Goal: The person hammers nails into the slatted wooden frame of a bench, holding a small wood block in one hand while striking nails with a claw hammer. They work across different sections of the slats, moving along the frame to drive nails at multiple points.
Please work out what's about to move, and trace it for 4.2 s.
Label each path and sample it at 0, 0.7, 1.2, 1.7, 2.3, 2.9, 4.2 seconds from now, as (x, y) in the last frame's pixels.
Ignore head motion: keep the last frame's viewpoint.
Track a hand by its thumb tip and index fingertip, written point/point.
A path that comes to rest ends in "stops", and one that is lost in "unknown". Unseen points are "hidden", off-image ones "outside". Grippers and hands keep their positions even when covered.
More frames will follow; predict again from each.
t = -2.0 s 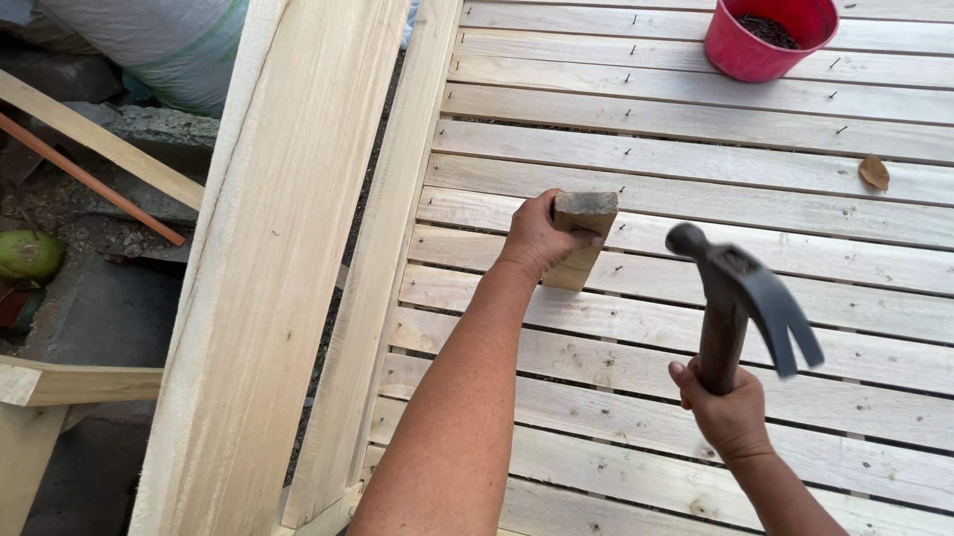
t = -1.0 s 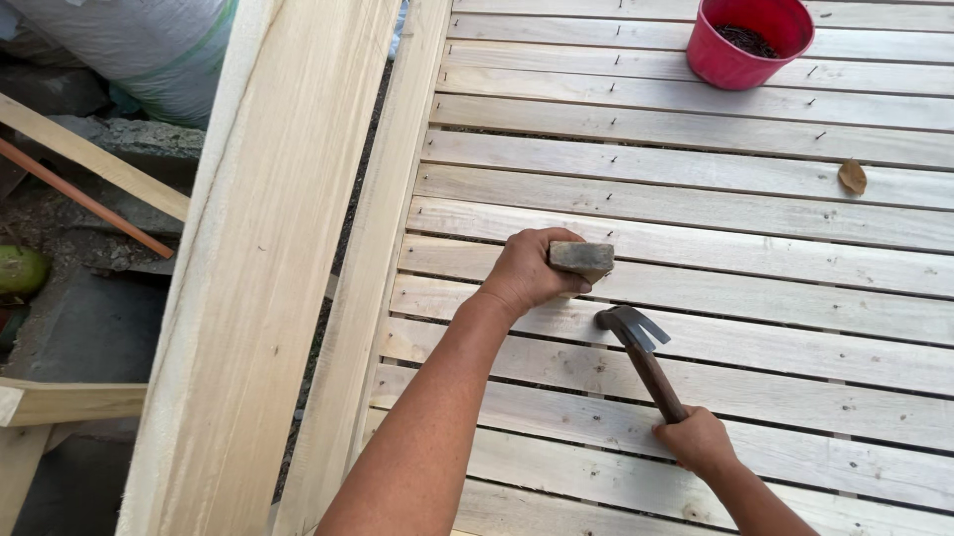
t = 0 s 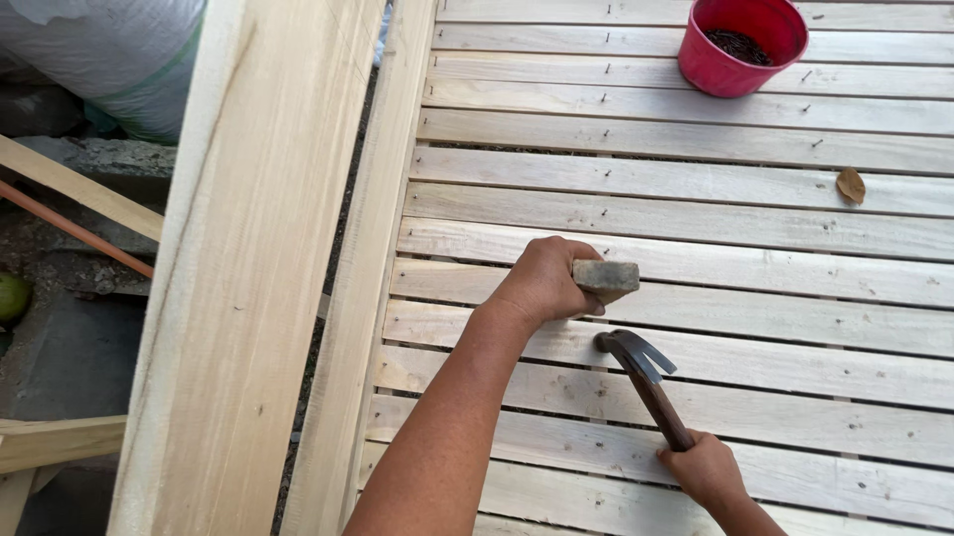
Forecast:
claw hammer with wooden handle: (645, 383) (642, 380) (639, 381) (660, 348) (657, 350) (688, 309) (649, 322)
small wood block: (602, 281) (529, 332) (528, 336) (529, 331) (530, 332) (531, 333) (539, 327)
left hand: (606, 324)/(609, 278) (528, 355)/(544, 317) (532, 355)/(543, 321) (533, 352)/(547, 317) (536, 352)/(549, 317) (535, 352)/(550, 318) (546, 348)/(561, 314)
right hand: (660, 456)/(667, 463) (654, 451)/(665, 457) (645, 448)/(660, 456) (659, 421)/(671, 423) (648, 422)/(658, 433) (651, 378)/(666, 398) (633, 398)/(649, 411)

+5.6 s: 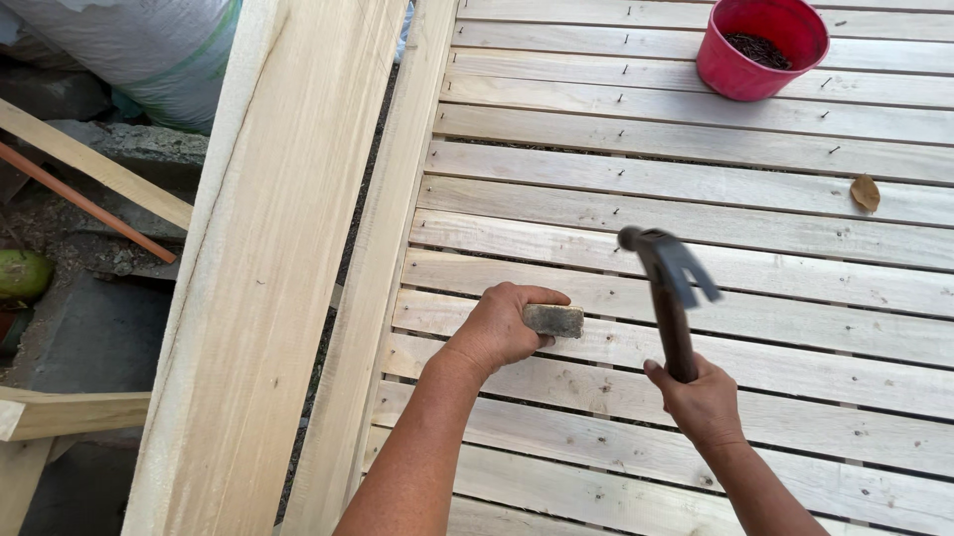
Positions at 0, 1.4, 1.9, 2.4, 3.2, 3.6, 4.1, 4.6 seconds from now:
claw hammer with wooden handle: (669, 301) (652, 343) (653, 343) (730, 301) (592, 357) (548, 336) (542, 347) (529, 328)
small wood block: (552, 322) (540, 303) (605, 265) (593, 280) stops
left hand: (557, 345)/(571, 309) (558, 310)/(544, 278) (614, 270)/(605, 240) (606, 288)/(580, 256) (531, 402)/(496, 357) (471, 401)/(463, 354) (485, 405)/(480, 356) (492, 399)/(484, 359)
right hand: (645, 370)/(660, 385) (637, 415)/(648, 428) (636, 415)/(651, 429) (649, 387)/(662, 409) (585, 439)/(610, 457) (551, 403)/(571, 412) (557, 403)/(573, 409) (555, 371)/(572, 365)

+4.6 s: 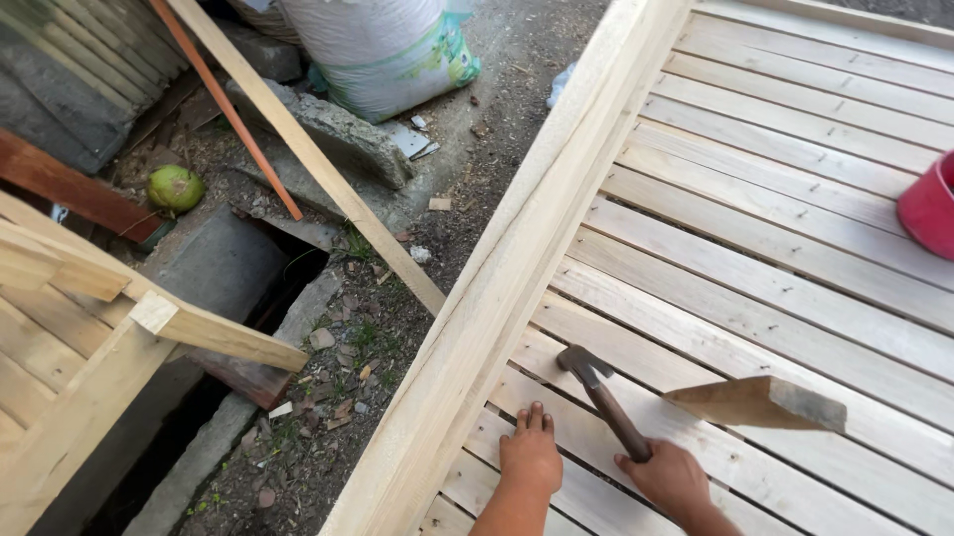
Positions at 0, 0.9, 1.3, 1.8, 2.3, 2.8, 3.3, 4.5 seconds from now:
claw hammer with wooden handle: (602, 399) (578, 387) (584, 387) (566, 360) (550, 352) (555, 338) (534, 370) (537, 383)
small wood block: (757, 404) (757, 404) (757, 404) hidden hidden hidden hidden (683, 294)
left hand: (543, 457)/(545, 413) (565, 438)/(563, 408) (578, 418)/(572, 389) (565, 389)/(557, 365) (545, 409)/(535, 388) (547, 422)/(502, 392) (528, 443)/(473, 421) (720, 309)/(641, 256)
right hand: (618, 455)/(635, 455) (594, 414)/(609, 390) (596, 412)/(611, 384) (578, 386)/(593, 357) (569, 378)/(576, 343) (571, 366)/(579, 335) (541, 407)/(550, 403) (554, 416)/(558, 424)

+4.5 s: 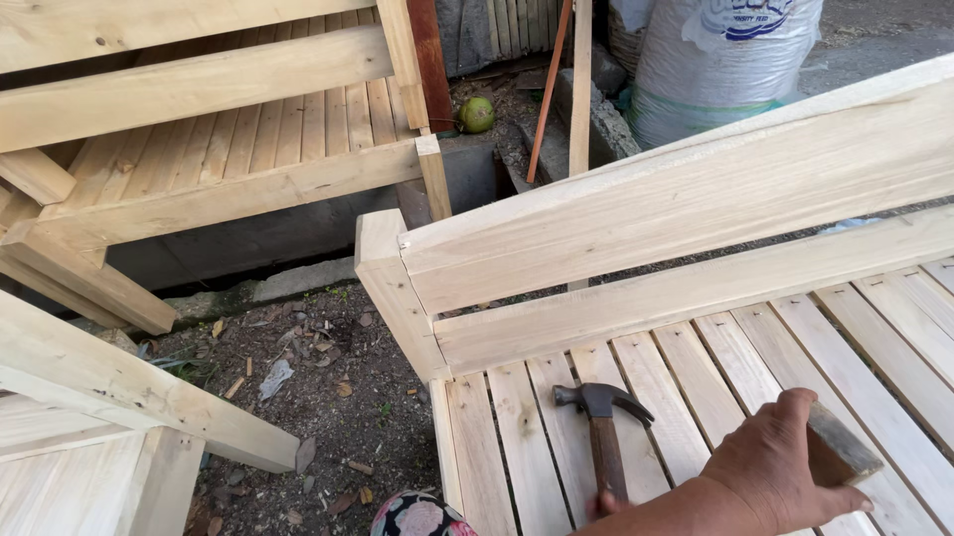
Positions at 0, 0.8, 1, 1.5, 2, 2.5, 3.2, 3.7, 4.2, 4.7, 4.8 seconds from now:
claw hammer with wooden handle: (602, 429) (716, 382) (717, 377) (721, 371) (728, 358) (745, 367) (677, 431) (658, 425) (654, 412) (670, 427) (673, 427)
small wood block: (832, 450) (814, 470) (814, 470) (814, 470) (814, 470) (814, 470) (814, 470) (819, 438) (925, 392) (548, 367) (529, 390)
left hand: (868, 505)/(810, 397) (573, 472)/(573, 435) (576, 470)/(576, 436) (584, 470)/(580, 443) (582, 468)/(580, 444) (578, 464)/(576, 431) (610, 415)/(610, 415) (889, 494)/(767, 365) outside/(902, 384) (589, 412)/(562, 332) (571, 428)/(546, 350)
right hand: (593, 466)/(590, 480) (673, 439)/(705, 451) (680, 434)/(703, 450) (682, 429)/(702, 445) (684, 411)/(699, 427) (694, 419)/(706, 437) (650, 469)/(651, 487) (613, 461)/(624, 497) (607, 466)/(606, 509) (642, 447)/(633, 488) (646, 451)/(639, 484)

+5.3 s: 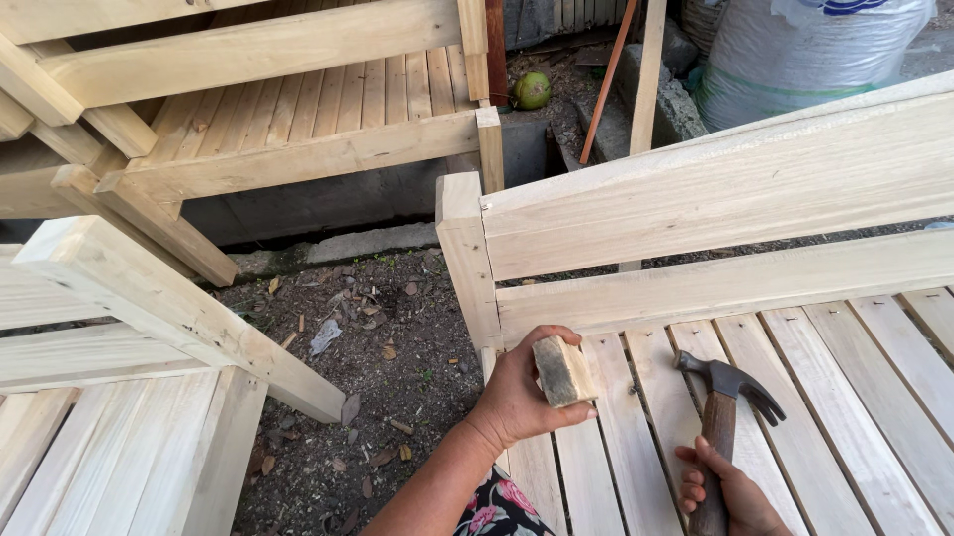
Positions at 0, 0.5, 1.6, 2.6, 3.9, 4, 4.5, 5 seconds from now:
claw hammer with wooden handle: (720, 423) (721, 424) (715, 401) (711, 437) (707, 413) (716, 407) (738, 443) (786, 441)
small wood block: (562, 371) (576, 372) (691, 404) (611, 393) (618, 389) (617, 390) (619, 395) (624, 402)
left hand: (595, 414)/(579, 346) (609, 426)/(599, 353) (707, 447)/(669, 365) (639, 440)/(614, 366) (646, 436)/(624, 369) (644, 437)/(623, 370) (644, 446)/(624, 375) (652, 446)/(628, 373)
right hand: (701, 440)/(682, 456) (692, 445)/(681, 462) (694, 430)/(674, 444) (678, 468)/(691, 488) (701, 505)/(732, 510) (710, 505)/(734, 495) (710, 500)/(720, 458) (740, 499)/(747, 474)

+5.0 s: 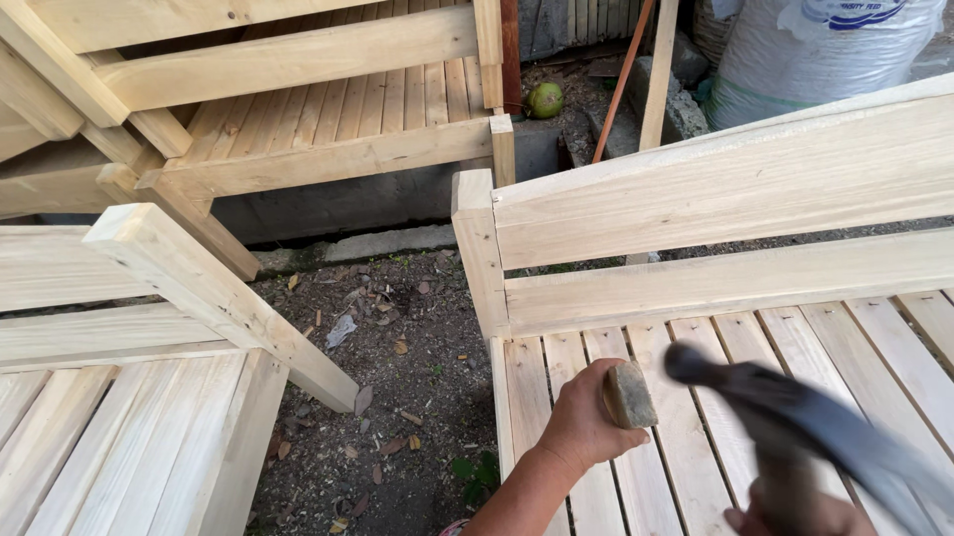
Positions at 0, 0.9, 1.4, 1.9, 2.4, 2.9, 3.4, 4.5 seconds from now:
claw hammer with wooden handle: (787, 442) (779, 442) (741, 436) (681, 443) (682, 467) (680, 468) (730, 429) (752, 389)
left hand: (652, 439)/(631, 369) (655, 446)/(630, 376) (634, 452)/(614, 380) (596, 471)/(587, 401) (572, 437)/(586, 386) (604, 446)/(585, 370) (621, 454)/(606, 396) (602, 437)/(599, 387)
right hand: (740, 498)/(748, 474) (744, 486)/(764, 473) (715, 497)/(739, 493) (648, 491)/(670, 483) (655, 495)/(675, 495) (667, 486)/(683, 493) (699, 468)/(713, 482) (720, 447)/(738, 473)

